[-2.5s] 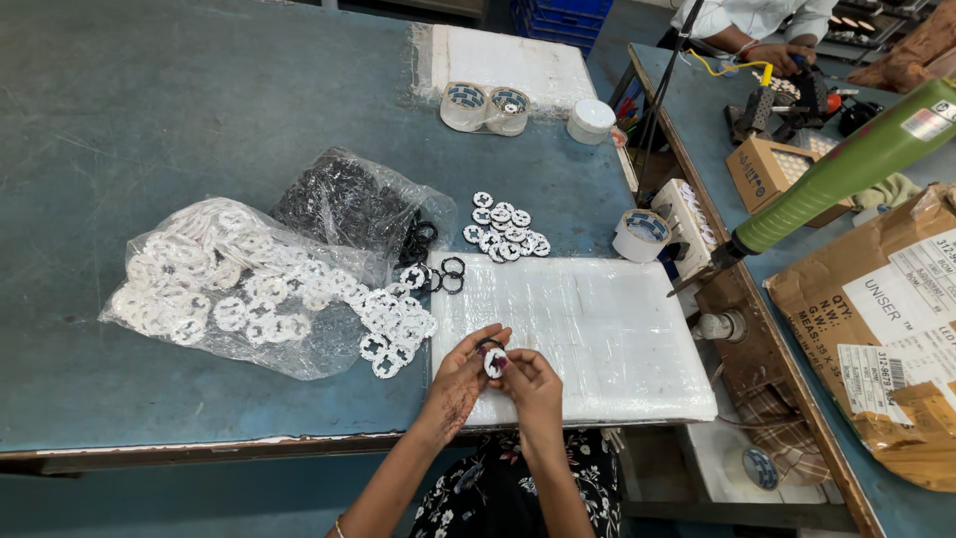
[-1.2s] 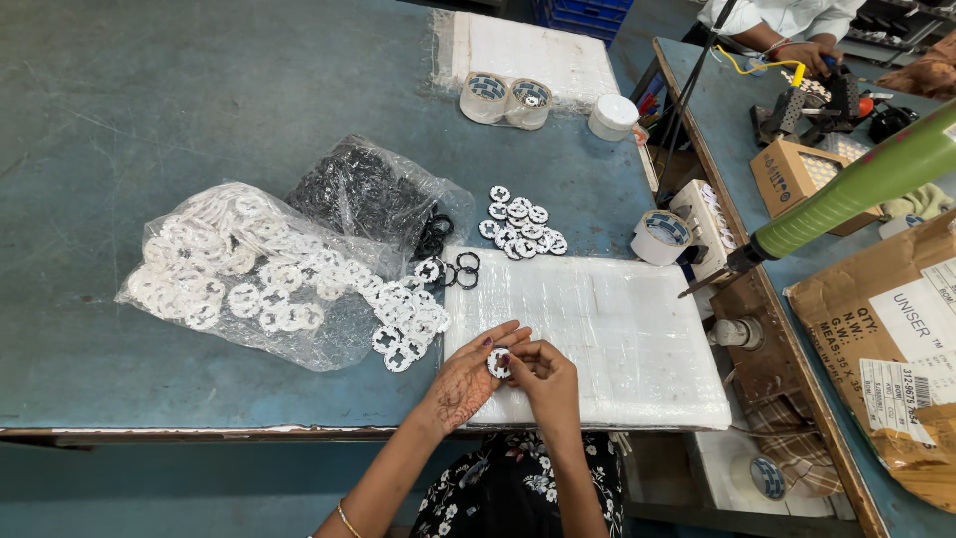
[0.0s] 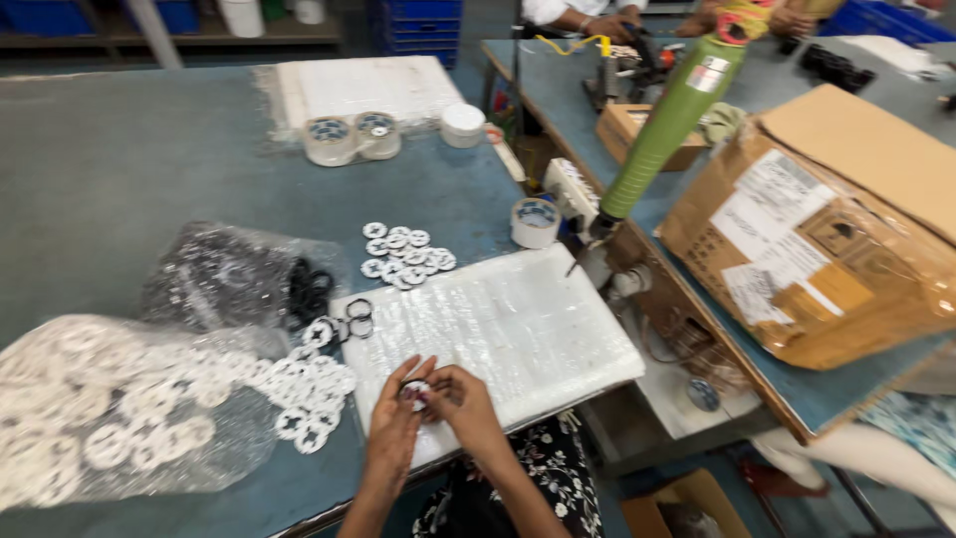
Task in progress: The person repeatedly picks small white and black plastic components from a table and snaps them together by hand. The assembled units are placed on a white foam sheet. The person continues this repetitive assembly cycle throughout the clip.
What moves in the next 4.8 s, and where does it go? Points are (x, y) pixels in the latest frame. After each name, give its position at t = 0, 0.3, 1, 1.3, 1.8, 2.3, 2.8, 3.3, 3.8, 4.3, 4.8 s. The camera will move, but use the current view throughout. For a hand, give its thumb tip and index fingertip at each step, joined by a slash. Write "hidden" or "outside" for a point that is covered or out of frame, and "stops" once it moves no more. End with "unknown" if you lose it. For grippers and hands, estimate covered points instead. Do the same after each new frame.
white slotted plastic disc: (415, 393) (429, 389) (442, 385) (444, 383) (446, 384) (447, 395) (445, 392) (450, 390) (452, 388) (455, 394) (449, 388)
black plastic ring: (414, 392) (429, 386) (441, 382) (444, 381) stops
left hand: (412, 388)/(417, 362) (425, 390)/(425, 377) (420, 382)/(435, 379) (423, 385)/(438, 376) (433, 387)/(444, 375) (437, 394)/(449, 387) (441, 393)/(440, 382) (446, 389)/(445, 386) (444, 391)/(444, 387) (451, 395)/(446, 390) (442, 391)/(441, 382)
right hand: (424, 395)/(423, 386) (439, 389)/(438, 382) (450, 385)/(449, 370) (451, 383)/(448, 367) (452, 382)/(451, 372) (454, 389)/(457, 385) (454, 391)/(456, 385) (455, 388)/(461, 388) (459, 388)/(459, 383) (460, 387)/(461, 391) (458, 389)/(456, 383)

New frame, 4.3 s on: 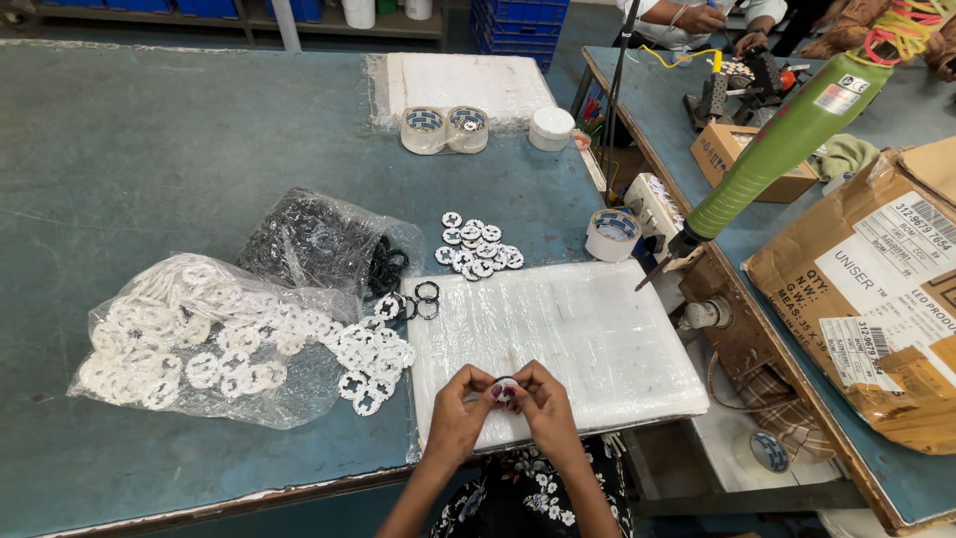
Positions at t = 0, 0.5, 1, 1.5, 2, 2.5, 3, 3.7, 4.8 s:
white slotted plastic disc: (505, 392) (500, 384) (504, 390) (498, 376) (494, 257) hidden hidden hidden hidden
black plastic ring: (505, 389) (500, 383) (504, 388) (498, 373) (494, 258) hidden hidden hidden hidden
black plastic ring: (427, 308) (427, 308) (427, 308) (427, 308) (427, 308) (433, 305) (454, 358) (374, 423) (427, 400)
white slotted plastic disc: hidden hidden hidden hidden hidden hidden hidden (401, 349) (497, 379)
left hand: (500, 391)/(497, 386) (494, 386)/(493, 377) (494, 386)/(496, 384) (494, 378)/(496, 378) (484, 364)/(465, 339) (467, 367)/(455, 344) (452, 354)/(450, 333) (366, 418)/(372, 402) (412, 395)/(430, 379)
right hand: (511, 387)/(511, 390) (508, 387)/(508, 382) (510, 391)/(516, 390) (503, 374)/(506, 374) (496, 247)/(500, 239) (423, 290)/(422, 277) (460, 341)/(455, 340) (418, 358)/(406, 344) (520, 392)/(486, 370)

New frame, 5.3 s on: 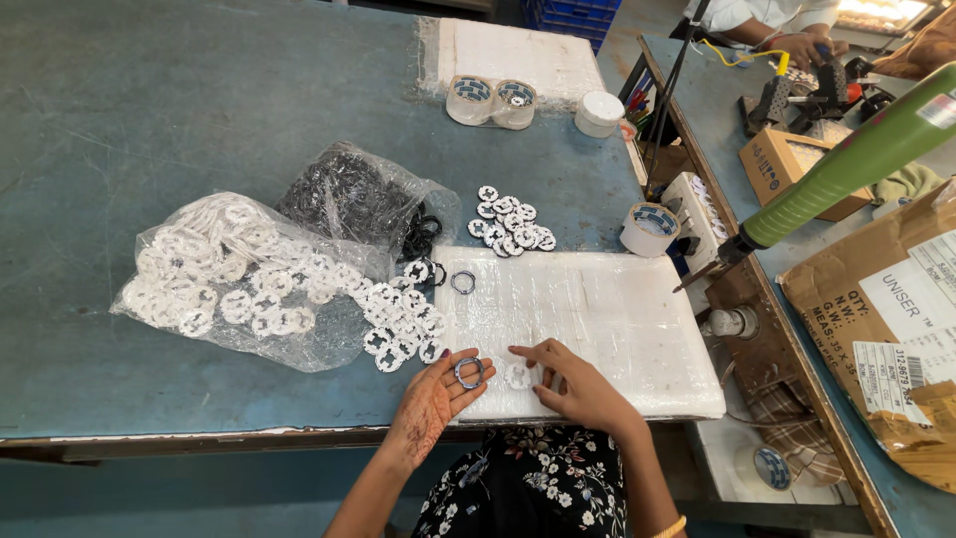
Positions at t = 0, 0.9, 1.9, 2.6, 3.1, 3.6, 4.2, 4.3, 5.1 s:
white slotted plastic disc: (518, 377) (518, 377) (479, 374) (478, 375) (477, 380) (483, 383) (475, 375) stops
left hand: (443, 352)/(476, 355) (449, 353)/(479, 357) (459, 369)/(481, 357) (463, 368)/(483, 357) (470, 381)/(481, 354) (471, 383)/(477, 369) (460, 370)/(470, 366) stops
right hand: (540, 393)/(509, 350) (527, 398)/(518, 357) (480, 393)/(482, 360) (478, 393)/(474, 363) (486, 381)/(481, 361) (491, 379)/(491, 372) (480, 377)/(488, 366) stops

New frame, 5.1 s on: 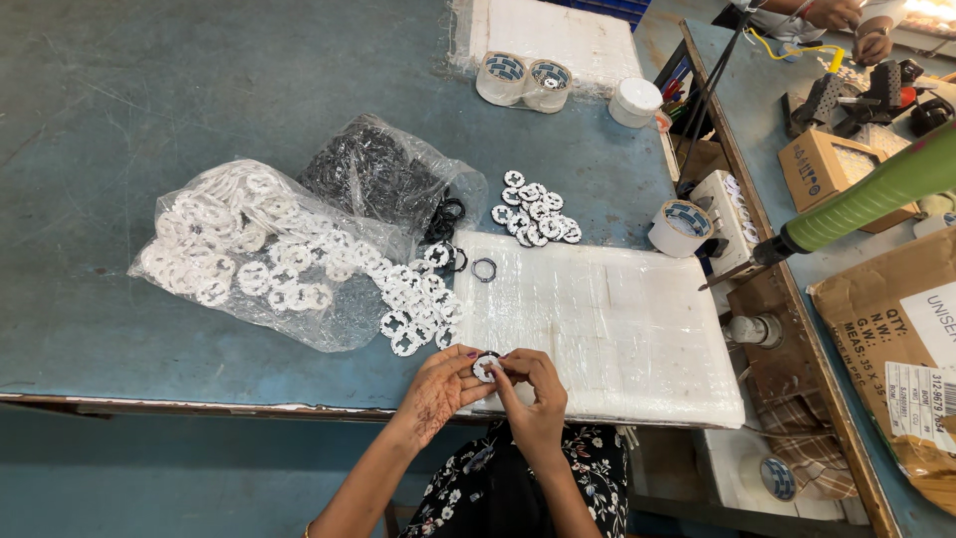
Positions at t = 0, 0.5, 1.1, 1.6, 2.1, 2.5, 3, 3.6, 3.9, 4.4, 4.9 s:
black plastic ring: (488, 365) (487, 366) (487, 365) (490, 365) (499, 369) (500, 369) (516, 360) (516, 366) (514, 373) stops
white slotted plastic disc: (485, 368) (485, 370) (486, 377) (544, 361) (515, 359) (506, 366) (522, 356) (527, 359) (516, 371) stops
left hand: (471, 354)/(481, 357) (469, 356)/(482, 359) (471, 352)/(490, 351) (479, 359)/(496, 349) (494, 382)/(504, 357) (492, 366)/(495, 351) (503, 346)/(512, 337) (502, 357)/(518, 352) (502, 365)/(523, 360) stops
right hand: (494, 371)/(501, 363) (493, 375)/(500, 370) (499, 385)/(506, 378) (555, 364)/(557, 357) (528, 360)/(531, 351) (521, 365)/(524, 358) (535, 356)/(538, 347) (538, 356)/(539, 352) (528, 368)/(527, 363) stops

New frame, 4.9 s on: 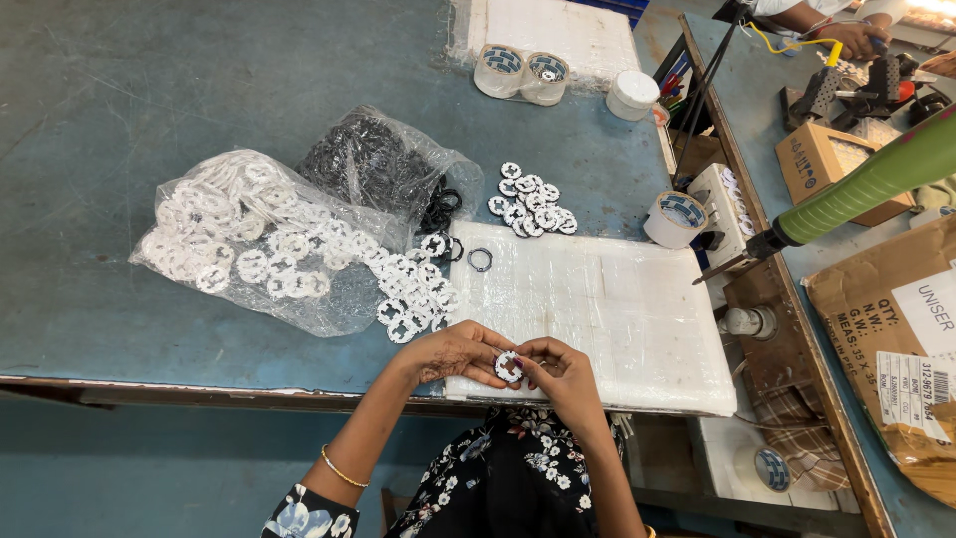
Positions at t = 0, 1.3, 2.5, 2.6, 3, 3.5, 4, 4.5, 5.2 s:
black plastic ring: (509, 368) (510, 367) (508, 367) (507, 369) (511, 366) (518, 331) (517, 335) (530, 330) (521, 335)
white slotted plastic disc: (509, 366) (510, 367) (508, 367) (507, 369) (511, 369) (518, 333) (517, 336) (530, 331) (521, 335)
left hand: (498, 355)/(515, 356) (502, 366)/(519, 353) (503, 367)/(521, 352) (504, 368)/(522, 349) (499, 370)/(510, 332) (508, 329)/(505, 329) (515, 332)/(513, 330) (521, 337)/(520, 325) (523, 332)/(521, 327)
right hand: (520, 360)/(516, 354) (512, 372)/(519, 355) (514, 364)/(519, 357) (513, 364)/(519, 357) (522, 366)/(519, 357) (522, 331)/(525, 332) (522, 338)/(526, 336) (535, 335)/(538, 333) (528, 341)/(528, 333)

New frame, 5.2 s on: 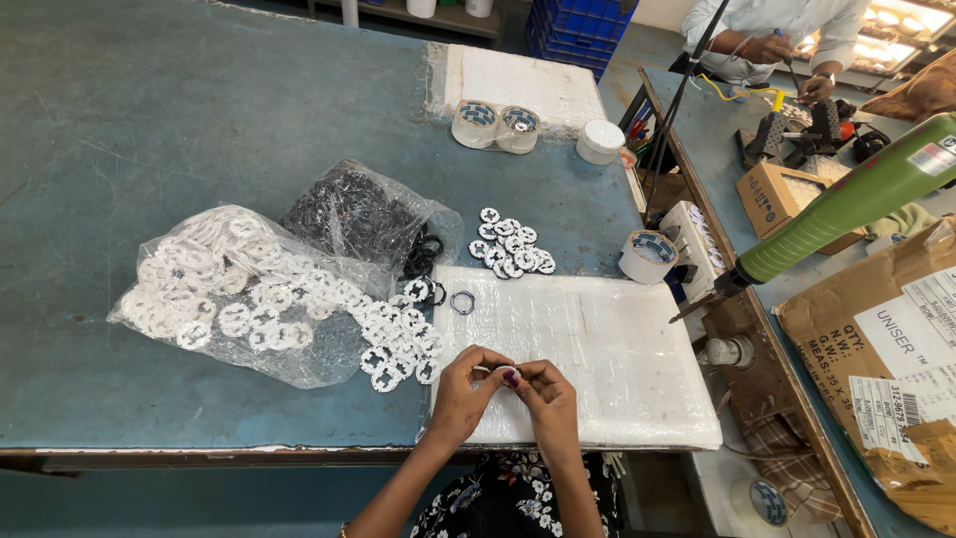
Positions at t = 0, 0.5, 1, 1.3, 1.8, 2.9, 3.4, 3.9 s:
black plastic ring: (506, 375) (511, 367) (486, 275) (472, 223) stops
white slotted plastic disc: (506, 375) (511, 367) (486, 274) (472, 221) stops
black plastic ring: (462, 302) (462, 302) (462, 302) (482, 306) (472, 359) (442, 370) (448, 372) (477, 384)
white slotted plastic disc: hidden hidden hidden hidden hidden (482, 345) (486, 345) (491, 371)
left hand: (509, 373)/(507, 367) (504, 362)/(505, 356) (490, 356)/(494, 337) (481, 352)/(478, 331) (475, 367)/(468, 348) (424, 369)/(429, 377) (432, 369)/(435, 373) (459, 372)/(468, 370)
right hand: (515, 381)/(515, 373) (517, 361)/(517, 361) (500, 280)/(503, 261) (479, 313)/(484, 306) (488, 360)/(486, 371) (479, 348)/(482, 349) (490, 348)/(487, 339) (501, 370)/(498, 368)

